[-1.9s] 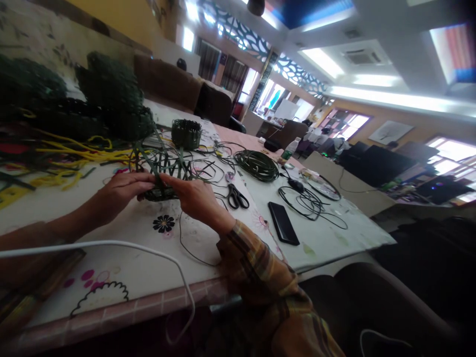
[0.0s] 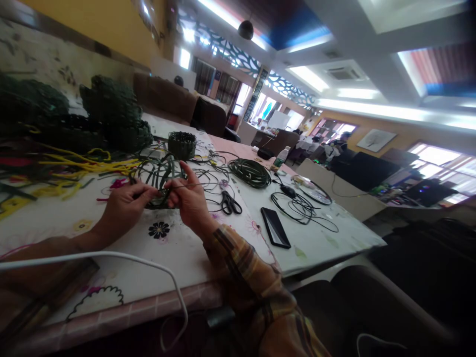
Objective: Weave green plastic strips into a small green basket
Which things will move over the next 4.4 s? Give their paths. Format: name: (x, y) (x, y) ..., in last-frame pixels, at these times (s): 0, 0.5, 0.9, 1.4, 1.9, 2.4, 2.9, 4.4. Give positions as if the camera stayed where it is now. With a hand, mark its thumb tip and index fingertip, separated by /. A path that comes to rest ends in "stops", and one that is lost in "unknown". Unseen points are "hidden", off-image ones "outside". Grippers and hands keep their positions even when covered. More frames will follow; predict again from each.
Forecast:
long thin green plastic strip: (205, 188) (201, 184) (200, 184) (196, 187) (190, 190) (192, 189) (197, 174) (204, 186)
left hand: (156, 191)/(158, 197) (151, 185)/(155, 188) (162, 198)/(162, 198) (145, 184)/(150, 179) (139, 181)/(146, 180) (140, 181)/(146, 178) (142, 182)/(139, 173) (154, 187)/(153, 180)
right hand: (171, 177)/(180, 160) (163, 186)/(176, 171) (168, 188)/(157, 169) (163, 198)/(143, 189) (155, 199)/(155, 202) (148, 202)/(160, 202) (164, 190)/(178, 195) (157, 192)/(171, 197)

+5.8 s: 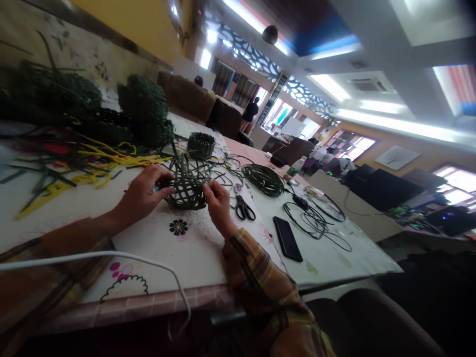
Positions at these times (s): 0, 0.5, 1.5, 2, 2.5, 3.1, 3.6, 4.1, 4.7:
long thin green plastic strip: (217, 177) (221, 180) (221, 181) (221, 185) (222, 187) (220, 181) (219, 182) (218, 182) (219, 176)
left hand: (175, 187)/(172, 179) (173, 186)/(168, 180) (174, 185)/(176, 178) (191, 193)/(187, 191) (185, 187)/(177, 188) (179, 185)/(175, 182) (184, 186)/(183, 188) (187, 190)/(184, 192) (188, 192)/(181, 191)
right hand: (204, 185)/(210, 197) (200, 185)/(200, 188) (192, 189)/(195, 201) (184, 192)/(185, 200) (189, 193)/(193, 190) (192, 191)/(192, 195) (194, 193)/(188, 191) (197, 194)/(189, 192) (199, 193)/(197, 193)

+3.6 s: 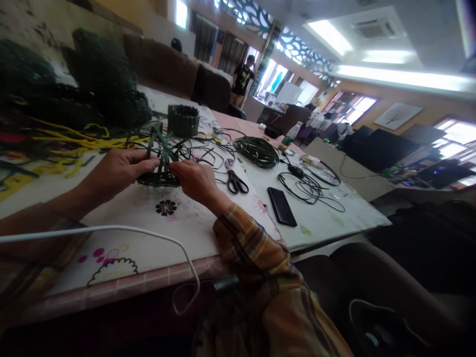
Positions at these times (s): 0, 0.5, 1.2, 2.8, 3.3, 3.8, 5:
partly woven green basket: (160, 163) (160, 162) (165, 158) hidden (93, 124) (143, 151) (157, 160)
long thin green plastic strip: (202, 156) (202, 156) (198, 147) (176, 153) (188, 149) (201, 160) (209, 161)
right hand: (175, 170)/(169, 169) (179, 171)/(170, 171) (177, 169)/(177, 170) (185, 158)/(200, 161) (211, 146)/(218, 147) (161, 172)/(149, 173) (164, 161)/(172, 148)

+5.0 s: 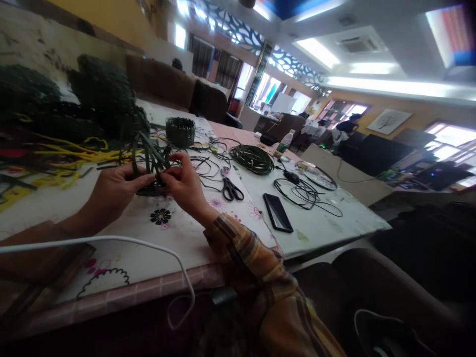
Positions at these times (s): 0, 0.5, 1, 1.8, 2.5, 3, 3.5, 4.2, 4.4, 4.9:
partly woven green basket: (152, 171) (150, 172) (151, 171) (151, 171) (147, 170) (141, 173) (159, 168) (159, 170) (158, 168) (155, 166)
long thin green plastic strip: (202, 171) (204, 172) (196, 164) (181, 145) (200, 169) stops
left hand: (156, 177)/(154, 175) (154, 172)/(147, 186) (160, 180)/(156, 180) (156, 176)/(153, 178) (152, 173)/(149, 175) unknown
right hand: (159, 171)/(166, 159) (157, 175)/(168, 169) unknown

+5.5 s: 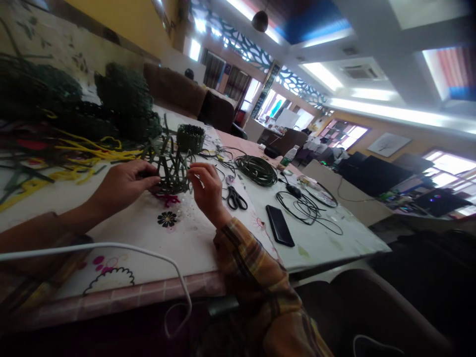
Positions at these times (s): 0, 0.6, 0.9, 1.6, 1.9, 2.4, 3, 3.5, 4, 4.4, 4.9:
partly woven green basket: (170, 173) (171, 176) (172, 175) (162, 170) (153, 163) (164, 168) (178, 179) (174, 175) (161, 167) (167, 172) (151, 157)
long thin green plastic strip: (197, 169) (207, 167) (205, 166) (207, 173) (206, 172) (192, 176) (199, 177) (157, 147) (186, 177) (194, 178) (195, 174)
left hand: (160, 179)/(159, 175) (162, 179)/(163, 179) (165, 181)/(165, 179) (153, 174)/(153, 172) (141, 169)/(141, 166) (152, 172)/(152, 170) (171, 187)/(169, 187) (170, 191)/(170, 193) (151, 172)/(153, 170) (158, 171)/(156, 172) (142, 158)/(133, 158)
right hand: (188, 173)/(185, 175) (181, 178)/(180, 183) (183, 176)/(182, 181) (232, 156)/(238, 171) (258, 155)/(256, 168) (203, 169)/(192, 159) (198, 170)/(202, 177) (191, 161)/(192, 173) (183, 194)/(183, 203) (189, 190)/(198, 196) (209, 174)/(218, 192)

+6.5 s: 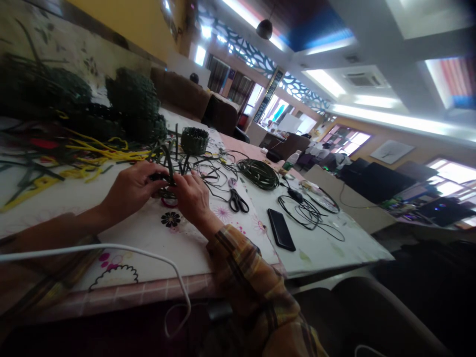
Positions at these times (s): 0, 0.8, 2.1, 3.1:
long thin green plastic strip: (210, 181) (216, 181) (217, 179) (189, 208)
left hand: (167, 180)/(167, 174) (166, 181)/(164, 180) (168, 178)/(161, 184) (171, 181)/(167, 183)
right hand: (167, 185)/(171, 179) (179, 180)/(177, 180) (186, 182)/(180, 168) (190, 170)/(192, 178)

